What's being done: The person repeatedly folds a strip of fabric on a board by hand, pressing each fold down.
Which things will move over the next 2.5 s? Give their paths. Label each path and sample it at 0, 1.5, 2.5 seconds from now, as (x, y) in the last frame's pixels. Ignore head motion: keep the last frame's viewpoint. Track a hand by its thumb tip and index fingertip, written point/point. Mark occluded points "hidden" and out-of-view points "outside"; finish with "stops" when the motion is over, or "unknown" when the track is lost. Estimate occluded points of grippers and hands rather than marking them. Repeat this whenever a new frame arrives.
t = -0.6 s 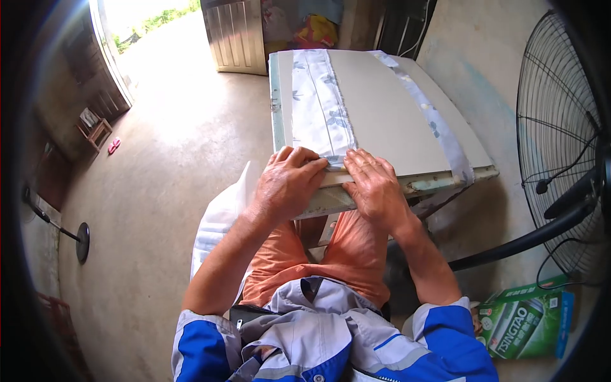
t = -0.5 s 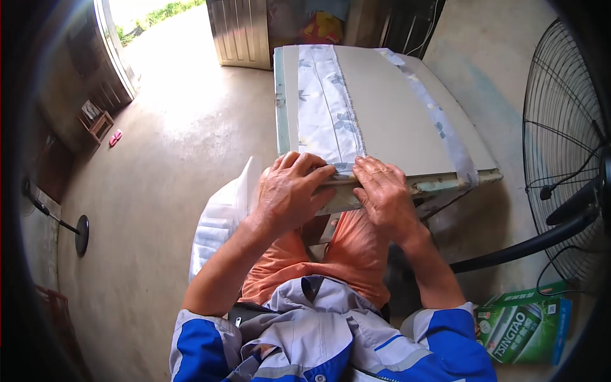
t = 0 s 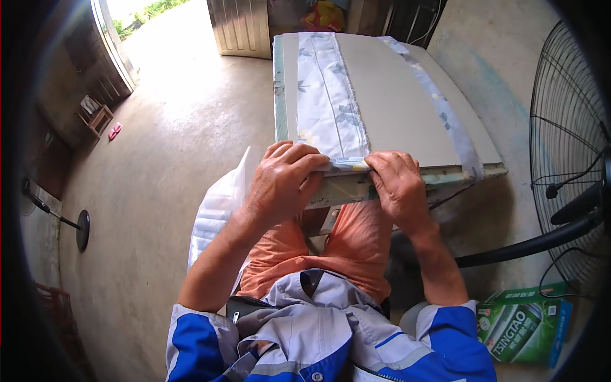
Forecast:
left hand: (317, 174)/(324, 161) (316, 155)/(298, 132) (337, 179)/(334, 149)
right hand: (372, 174)/(369, 157) (342, 164)/(354, 132) (339, 196)/(354, 149)

